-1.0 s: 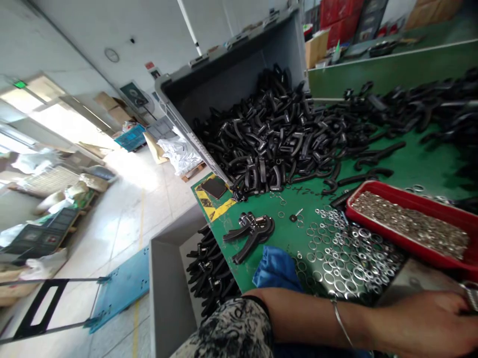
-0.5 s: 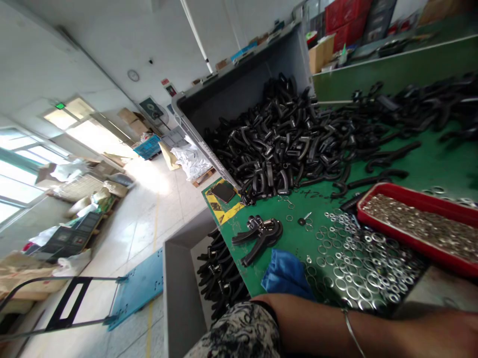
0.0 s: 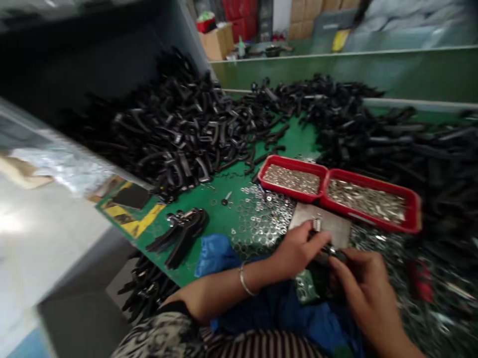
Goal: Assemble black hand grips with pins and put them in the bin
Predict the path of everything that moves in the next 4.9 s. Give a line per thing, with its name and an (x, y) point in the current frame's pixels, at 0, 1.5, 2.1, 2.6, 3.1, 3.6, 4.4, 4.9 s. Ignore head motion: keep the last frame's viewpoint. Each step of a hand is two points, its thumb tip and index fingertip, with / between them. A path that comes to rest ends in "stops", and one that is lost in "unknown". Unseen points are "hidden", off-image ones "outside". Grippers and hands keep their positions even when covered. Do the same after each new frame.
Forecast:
black grip handle with metal fitting: (329, 251) (324, 251) (329, 253) (311, 255) (306, 247) (317, 262) (318, 234) (318, 234)
wooden-handled claw hammer: hidden outside outside outside outside outside (390, 329) (397, 354)
left hand: (332, 233)/(326, 239) (329, 240)/(328, 245) (333, 241)/(334, 246) unknown
right hand: (340, 266)/(346, 259) (331, 261)/(326, 276) (340, 260)/(333, 275) (341, 257)/(323, 288) (328, 267)/(324, 269) (337, 267)/(331, 274) (383, 336)/(373, 302) (379, 317)/(377, 309)

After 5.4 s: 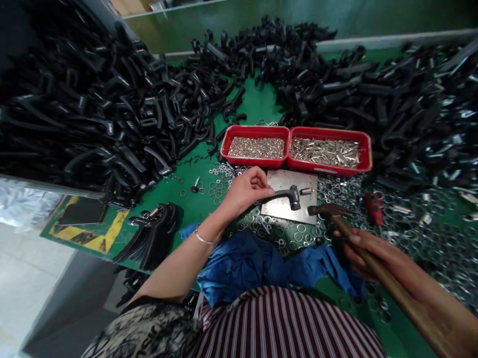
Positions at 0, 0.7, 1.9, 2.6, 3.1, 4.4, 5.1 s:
black grip handle with metal fitting: (288, 195) (291, 195) hidden (309, 203) (321, 224) (318, 211) (294, 209)
black hooked grip handle: hidden hidden hidden (200, 108) (292, 195) (298, 197) (297, 188)
wooden-handled claw hammer: (366, 259) (378, 253) stops
left hand: (274, 190)/(271, 184) (301, 183)/(294, 186) (255, 174)/(250, 158) (208, 116)/(203, 109) (307, 193)/(303, 197) (307, 204)/(299, 191) (309, 203)/(298, 186)
right hand: (354, 232)/(338, 234) (355, 225)/(347, 229) unknown

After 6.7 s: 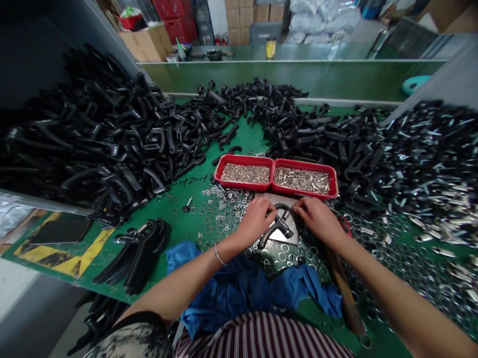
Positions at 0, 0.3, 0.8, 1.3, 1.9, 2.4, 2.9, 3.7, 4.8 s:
black grip handle with metal fitting: (276, 227) (282, 228) (281, 231) (280, 232) (281, 229) (281, 228) (266, 218) stops
black hooked grip handle: (275, 209) (278, 208) (277, 210) (274, 211) (274, 211) (275, 209) (282, 226) stops
wooden-handled claw hammer: (338, 268) (338, 268) (348, 256) (346, 253) (338, 257) (334, 286) (321, 280) stops
red-handled screwdriver: (347, 228) (347, 228) (347, 228) (347, 228) (347, 228) (347, 228) (346, 225) (295, 197) (301, 198)
left hand: (276, 212)/(275, 214) (280, 216)/(276, 217) (279, 232)/(281, 219) (278, 231)/(279, 215) (277, 230)/(270, 198) (280, 225)/(281, 201) (269, 226)/(267, 208) stops
right hand: (295, 207)/(296, 210) (292, 208)/(290, 210) (324, 228)/(331, 229) (318, 228)/(313, 228) (314, 235)/(311, 242) (322, 244)/(317, 253) (344, 227)/(355, 232) (289, 197)/(291, 197) (290, 200)/(293, 201)

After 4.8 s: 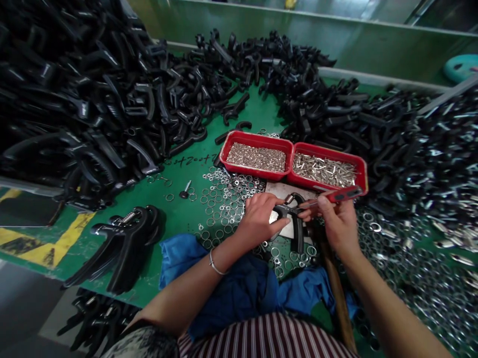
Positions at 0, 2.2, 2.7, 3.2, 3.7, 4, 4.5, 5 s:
black grip handle with metal fitting: (282, 212) (281, 217) (281, 217) (281, 217) (281, 217) (281, 217) (281, 217) (279, 224)
red-handled screwdriver: (336, 196) (360, 207) stops
right hand: (320, 197)/(321, 198) (360, 217)/(369, 209) (301, 170)/(292, 166) (278, 155)/(280, 154) (281, 153)/(277, 155) (289, 151)/(283, 154) (332, 209)/(329, 205) (303, 212)/(302, 214)

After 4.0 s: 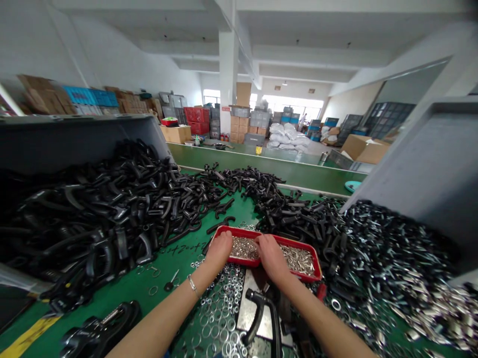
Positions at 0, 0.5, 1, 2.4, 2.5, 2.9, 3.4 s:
left hand: (225, 239)/(228, 238) (230, 243)/(232, 242) (267, 297)/(263, 296) (258, 303)/(263, 295) (257, 303)/(262, 295) (257, 304)/(262, 294) (254, 289)/(259, 280)
right hand: (257, 243)/(254, 245) (291, 291)/(290, 288) (273, 298)/(274, 301) (269, 298)/(270, 298) (268, 299)/(269, 299) (270, 304)/(268, 301) (287, 309)/(282, 297)

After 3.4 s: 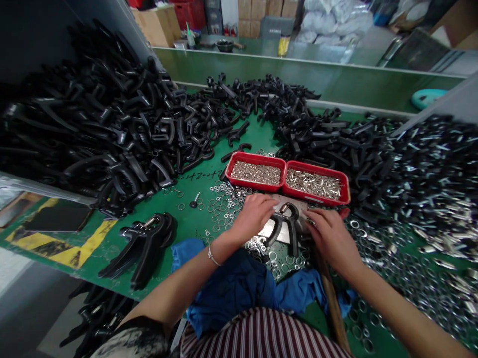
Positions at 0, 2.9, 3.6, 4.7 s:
black hooked grip handle: (293, 229) (301, 245) (295, 238) (293, 239)
wooden-handled claw hammer: (327, 281) (336, 274) (332, 266) (355, 245)
left hand: (275, 209)/(281, 202) (282, 212)/(280, 213) (297, 211)/(295, 215) (276, 240)/(271, 239)
right hand: (309, 227)/(304, 217) (331, 239)/(326, 244) (324, 237)/(318, 236) (338, 235)/(336, 242)

